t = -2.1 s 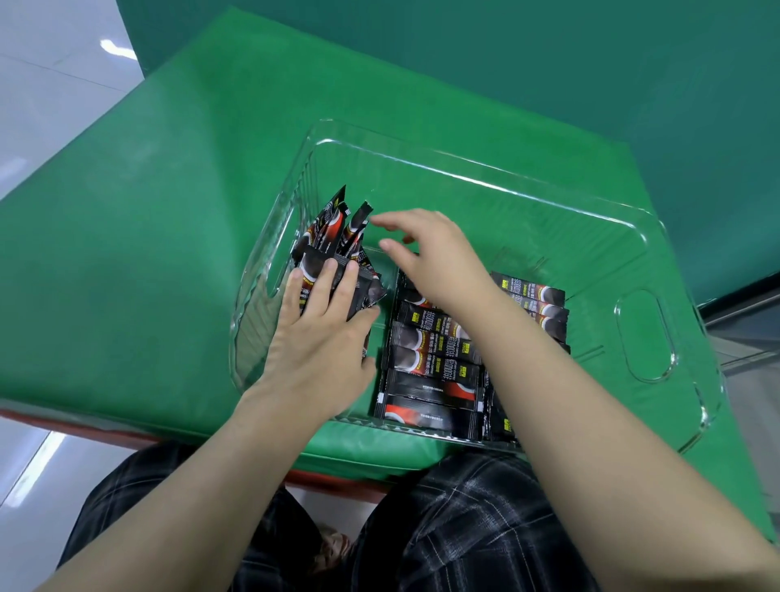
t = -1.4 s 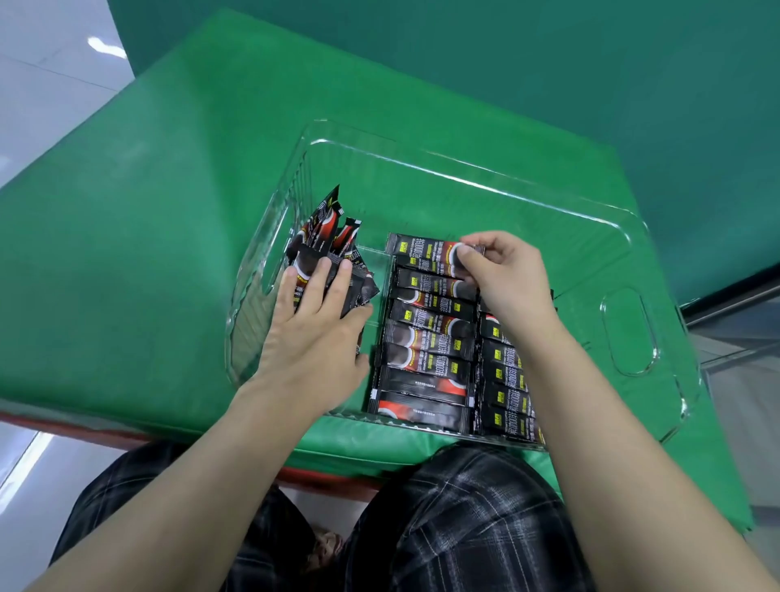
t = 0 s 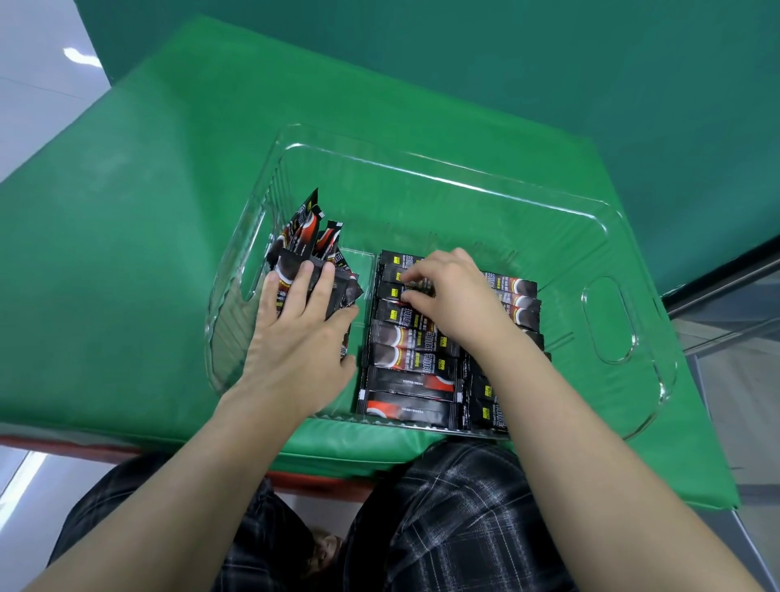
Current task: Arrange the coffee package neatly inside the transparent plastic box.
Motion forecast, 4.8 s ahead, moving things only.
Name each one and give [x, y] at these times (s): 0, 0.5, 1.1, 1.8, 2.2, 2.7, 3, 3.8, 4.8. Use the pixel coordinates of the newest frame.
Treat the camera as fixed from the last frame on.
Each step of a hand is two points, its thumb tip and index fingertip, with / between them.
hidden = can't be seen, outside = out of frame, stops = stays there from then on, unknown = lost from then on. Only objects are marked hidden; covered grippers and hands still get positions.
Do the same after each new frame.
black coffee sachet: hidden [340, 293] [427, 267] [421, 290] hidden hidden hidden hidden hidden
black coffee sachet: hidden hidden hidden hidden hidden [351, 290] [372, 300] [390, 304] [418, 342]
right hand: [400, 289]/[399, 272] [346, 292]/[345, 298] [465, 267]/[463, 274] [419, 307]/[424, 301] [353, 279]/[356, 277] [372, 255]/[373, 261] [395, 270]/[382, 262] [397, 268]/[407, 297] [394, 303]/[392, 308]

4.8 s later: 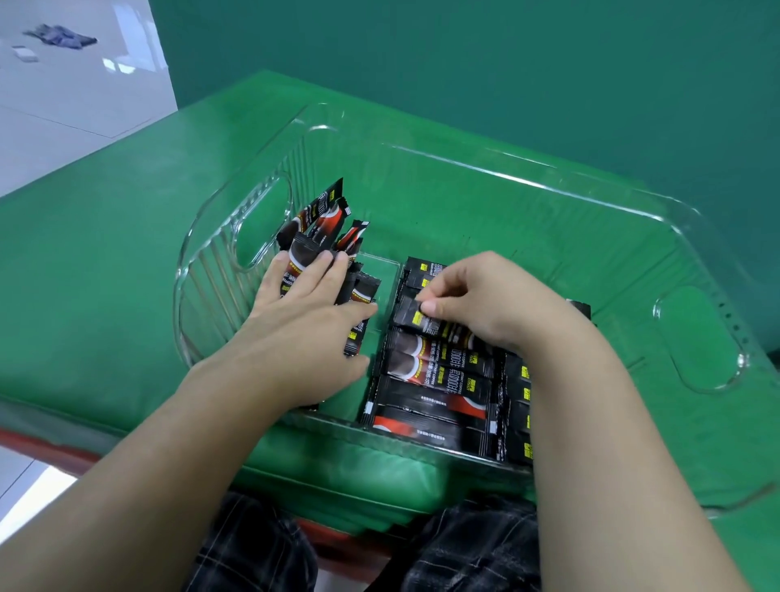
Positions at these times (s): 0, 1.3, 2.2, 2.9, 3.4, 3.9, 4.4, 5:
black coffee sachet: [439, 323] [446, 305] hidden [438, 323] stops
black coffee sachet: hidden [358, 301] [354, 307] [439, 331] [441, 350] [421, 347] stops
black coffee sachet: hidden hidden hidden hidden hidden [358, 299] [363, 291] [424, 232]
left hand: [377, 342]/[385, 284] [377, 357]/[371, 307] stops
right hand: [416, 302]/[413, 307] [462, 280]/[457, 281] [352, 291]/[358, 291] [482, 333]/[483, 329] [476, 342]/[488, 347] [356, 283]/[375, 275] [389, 264]/[400, 276] [425, 226]/[410, 239]

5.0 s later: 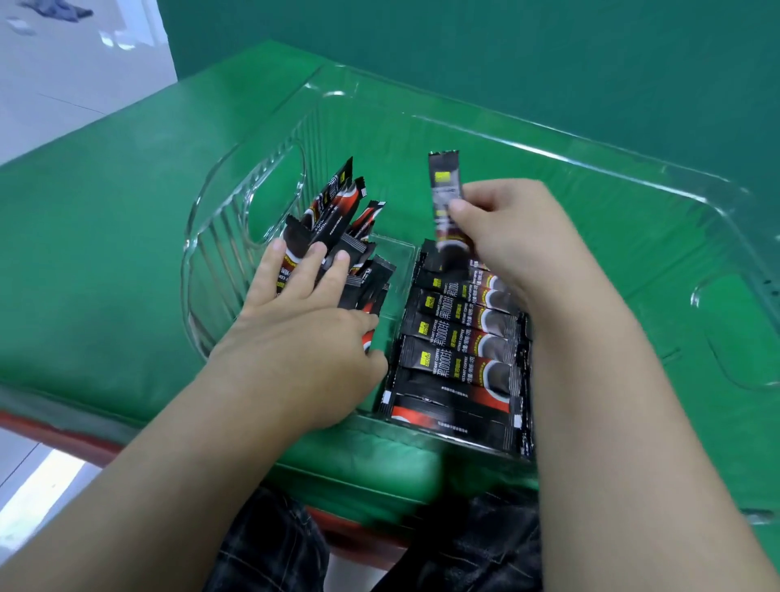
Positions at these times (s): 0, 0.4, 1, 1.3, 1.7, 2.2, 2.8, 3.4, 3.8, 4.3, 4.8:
black coffee sachet: [448, 210] [464, 365] [447, 386] stops
black coffee sachet: hidden hidden hidden [373, 283] [373, 283] [371, 280] [377, 272] [456, 218] [461, 387] [450, 421] [431, 420]
left hand: [390, 329]/[390, 291] [390, 330]/[391, 290] [392, 328]/[390, 290] [394, 327]/[391, 291] [392, 327]/[389, 291] [393, 328]/[390, 291] [395, 321]/[388, 292] [391, 320]/[389, 287] [391, 320]/[396, 291] [386, 315]/[405, 301] [381, 324]/[392, 301]
right hand: [449, 203]/[433, 217] [444, 355]/[458, 356] [431, 402]/[447, 373] [431, 411]/[440, 370] [438, 393]/[445, 373] [371, 283]/[387, 253] [368, 264]/[379, 240] [416, 211]/[451, 213] [446, 379]/[444, 370] [401, 397]/[405, 370] [370, 463]/[342, 405]

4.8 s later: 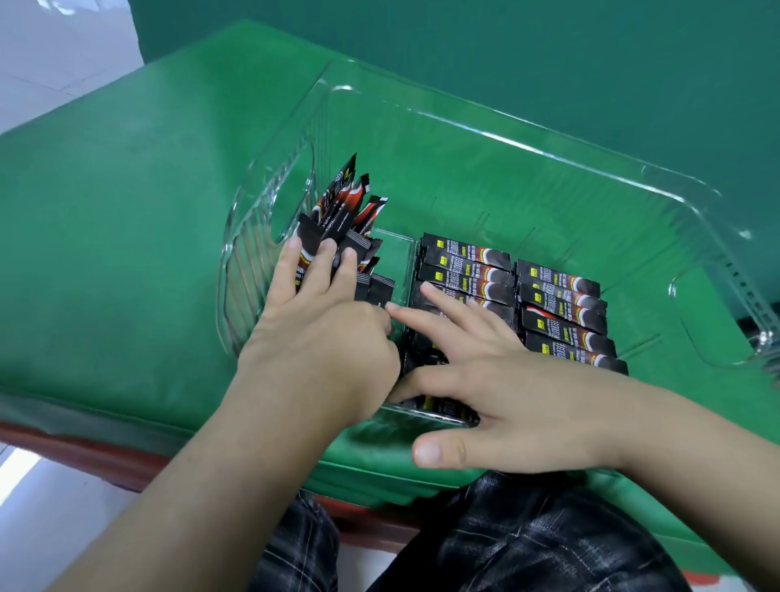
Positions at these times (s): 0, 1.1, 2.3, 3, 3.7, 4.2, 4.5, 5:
black coffee sachet: [448, 409] hidden [469, 411] stops
left hand: [392, 319]/[398, 296] [396, 315]/[400, 298] [394, 311]/[403, 293] [393, 311]/[401, 300] [392, 310]/[398, 299] [392, 310]/[396, 302] [399, 313]/[400, 303] [399, 326]/[405, 313]
right hand: [411, 451]/[362, 398] [413, 386]/[380, 367] [419, 326]/[383, 323] [418, 291]/[389, 290] [418, 258]/[402, 262] [411, 242]/[423, 250] [417, 201]/[408, 204] [439, 186]/[398, 240]

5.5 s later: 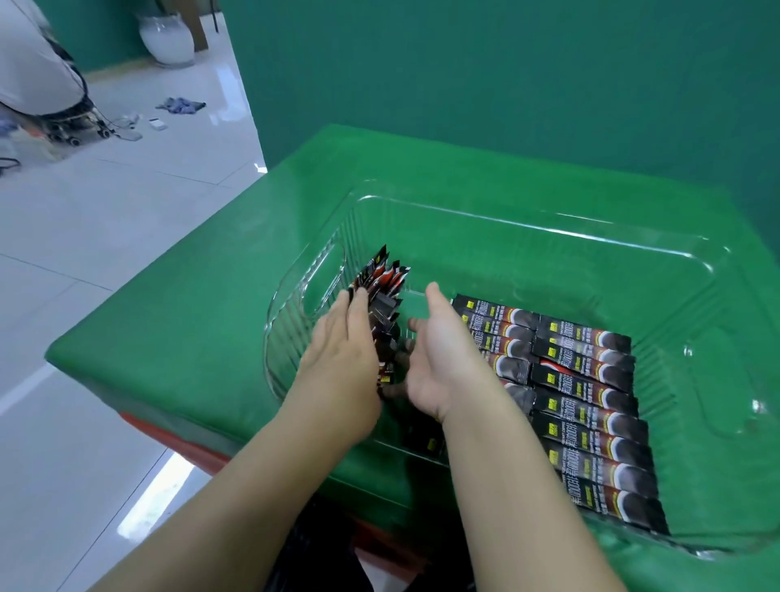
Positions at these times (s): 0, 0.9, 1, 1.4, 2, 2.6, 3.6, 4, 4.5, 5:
large bunch of black coffee sachets: [377, 311] [377, 313] [376, 314] [377, 311] [380, 317] [381, 319] [378, 321] [377, 349] [377, 331] [387, 323]
small bunch of black coffee sachets: hidden hidden hidden hidden hidden hidden [388, 279] [478, 260] [495, 309] [421, 310]
left hand: [355, 376]/[355, 277] [385, 371]/[355, 324] [390, 372]/[357, 326] [358, 373]/[352, 319] [356, 361]/[351, 310] [356, 367]/[357, 323] [360, 381]/[368, 304] [345, 384]/[364, 336] [349, 353]/[369, 302] [385, 345]/[383, 297]
right hand: [421, 280]/[380, 314] [421, 270]/[396, 308] [425, 268]/[401, 305] [426, 271]/[400, 312] [417, 273]/[401, 298] [377, 276]/[391, 297] [362, 276]/[384, 276] [471, 230]/[479, 244] [482, 280]/[485, 284] [392, 308]/[395, 295]

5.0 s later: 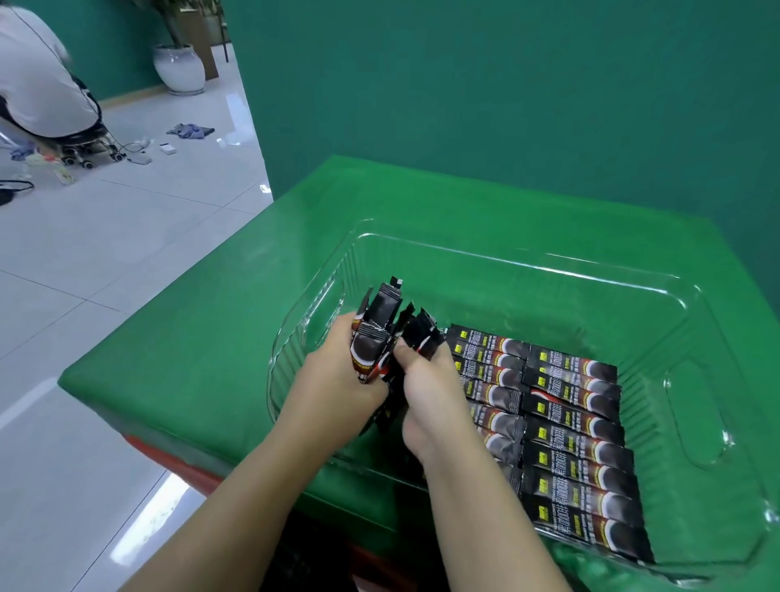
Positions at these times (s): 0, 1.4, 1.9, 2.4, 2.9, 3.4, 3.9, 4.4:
large bunch of black coffee sachets: [385, 354] [393, 378] [401, 384] [373, 361] [398, 346] [294, 260] [236, 315] [246, 325]
small bunch of black coffee sachets: [417, 342] hidden hidden hidden [451, 359] [456, 327] [392, 378] [383, 363]
left hand: [382, 375]/[381, 330] [409, 422]/[372, 309] [405, 434]/[403, 327] [393, 380]/[388, 355] [420, 367]/[427, 338] [322, 272]/[313, 246] [226, 325]/[251, 273] [288, 347]/[261, 288]
right hand: [390, 340]/[392, 327] [418, 313]/[396, 327] [410, 339]/[399, 330] [397, 357]/[381, 332] [424, 344]/[411, 354] [439, 320]/[430, 321] [361, 369]/[376, 388] [364, 341]/[359, 358]

